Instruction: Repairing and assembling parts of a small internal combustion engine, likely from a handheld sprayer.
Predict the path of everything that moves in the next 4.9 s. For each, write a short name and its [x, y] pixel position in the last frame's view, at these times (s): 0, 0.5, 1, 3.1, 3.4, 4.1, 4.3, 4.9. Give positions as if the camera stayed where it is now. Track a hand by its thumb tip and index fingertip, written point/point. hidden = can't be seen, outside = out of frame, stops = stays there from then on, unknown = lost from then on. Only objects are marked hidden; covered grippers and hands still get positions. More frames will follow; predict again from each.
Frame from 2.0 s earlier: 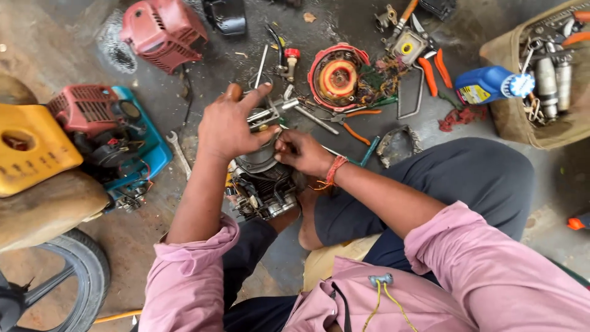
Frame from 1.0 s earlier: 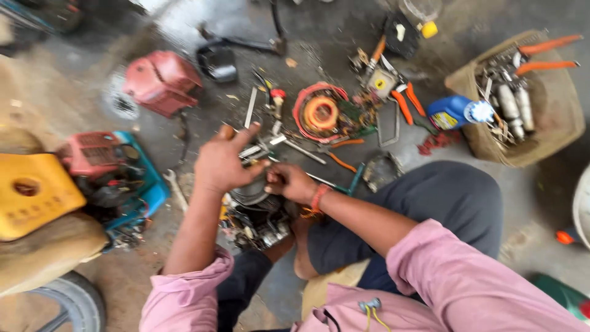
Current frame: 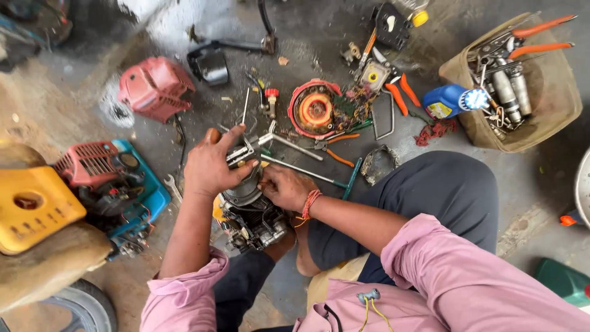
small metal engine: [249, 207] [250, 204] [242, 194] [234, 231] [234, 231] [254, 225] [248, 218] [239, 218]
left hand: [254, 164]/[242, 126] [256, 173]/[246, 133] [254, 164]/[243, 123] outside outside [217, 213]/[176, 187] [210, 170]/[181, 154] [185, 175]/[180, 151]
right hand: [262, 188]/[265, 183] [414, 136]/[415, 117] [469, 240]/[473, 229] unknown

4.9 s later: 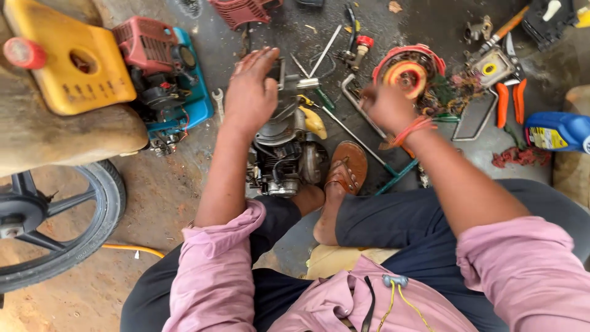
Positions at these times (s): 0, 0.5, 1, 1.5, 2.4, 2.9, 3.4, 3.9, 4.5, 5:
small metal engine: [281, 148] [284, 153] [291, 153] [294, 154] [292, 155] [288, 163] [285, 157] [279, 149] [277, 154] [273, 150]
green-handled screwdriver: [315, 88] [310, 88] [301, 90] [291, 94] [284, 78] [282, 104] hidden hidden [324, 120] [314, 128]
left hand: [267, 80]/[271, 51] [285, 84]/[275, 53] [291, 133]/[286, 64] [290, 137]/[288, 66] [303, 124]/[284, 79] [310, 130]/[293, 104] [318, 144]/[308, 113] [323, 140]/[302, 91] [320, 133]/[295, 90] [318, 139]/[294, 93]
right hand: [364, 102]/[364, 94] [322, 100]/[333, 89] [296, 100]/[289, 72] [289, 102]/[274, 81] [265, 93]/[262, 78] [311, 121]/[293, 115] [299, 140]/[292, 114] [326, 136]/[309, 132] [324, 134]/[317, 112] [340, 134]/[318, 128]

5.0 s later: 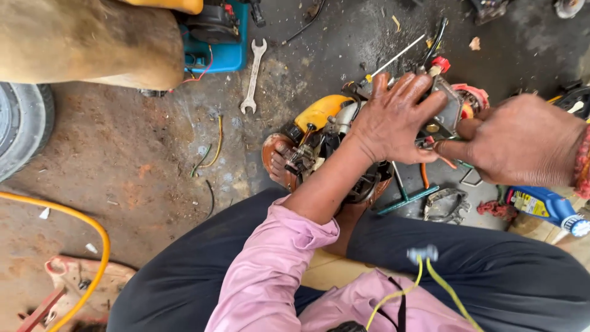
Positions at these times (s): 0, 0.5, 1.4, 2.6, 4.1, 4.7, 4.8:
small metal engine: [336, 138] [357, 136] [323, 103] [377, 113] [377, 113] [323, 95] [321, 99]
green-handled screwdriver: [433, 141] [468, 130] [424, 145] hidden [407, 149] stops
wad of dirty multicoloured cotton threads: [523, 160] [523, 160] [523, 160] [559, 169] [523, 133] [462, 179] [462, 179]
left hand: [434, 155]/[435, 97] [435, 111]/[420, 61] [258, 51]/[228, 59] [483, 116]/[508, 115] [361, 157]/[365, 151] [314, 112]/[306, 111] [320, 113]/[308, 111]
right hand: [480, 164]/[440, 144] [481, 160]/[480, 136] [429, 149]/[452, 119] [513, 162]/[525, 148] [497, 103]/[531, 87] [446, 167]/[453, 154] [417, 181]/[425, 169]

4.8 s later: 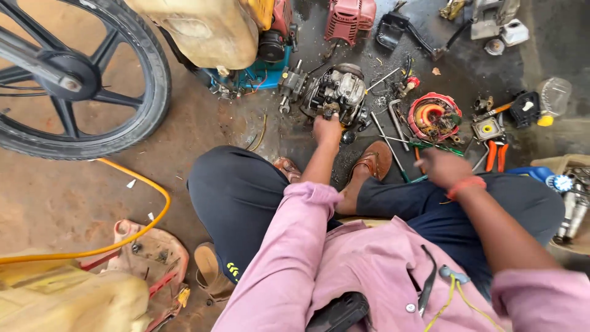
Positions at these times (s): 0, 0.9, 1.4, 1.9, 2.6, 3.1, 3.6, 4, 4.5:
left hand: [334, 114]/[325, 117] [328, 106]/[331, 112] [322, 103]/[323, 114] [322, 104]/[322, 113] [320, 104]/[321, 112] stops
right hand: [421, 163]/[427, 157] [383, 203]/[400, 201] [378, 205]/[391, 201] [381, 200]/[399, 196] [381, 198]/[396, 194] [381, 197]/[395, 193] [380, 198]/[392, 194] stops

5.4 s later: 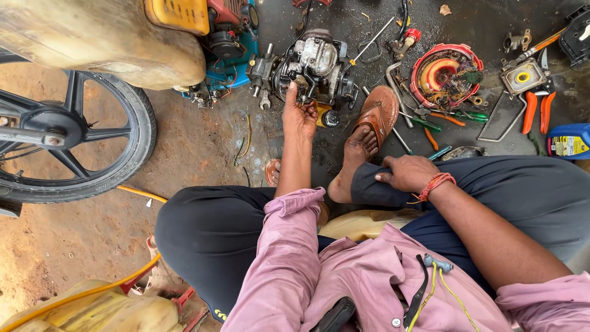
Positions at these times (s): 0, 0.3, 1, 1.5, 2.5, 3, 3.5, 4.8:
left hand: [292, 84]/[303, 94] [291, 86]/[302, 96] [289, 85]/[303, 94] [289, 86]/[302, 96] [288, 86]/[300, 95] [289, 87]/[301, 97] [287, 88]/[301, 99] [242, 76]/[226, 62]
right hand: [377, 178]/[387, 169] [377, 178]/[386, 169] [375, 177]/[384, 169] [373, 177]/[382, 168] [371, 177]/[379, 169] [370, 178]/[378, 170] [369, 179]/[377, 171] [325, 118]/[348, 114]

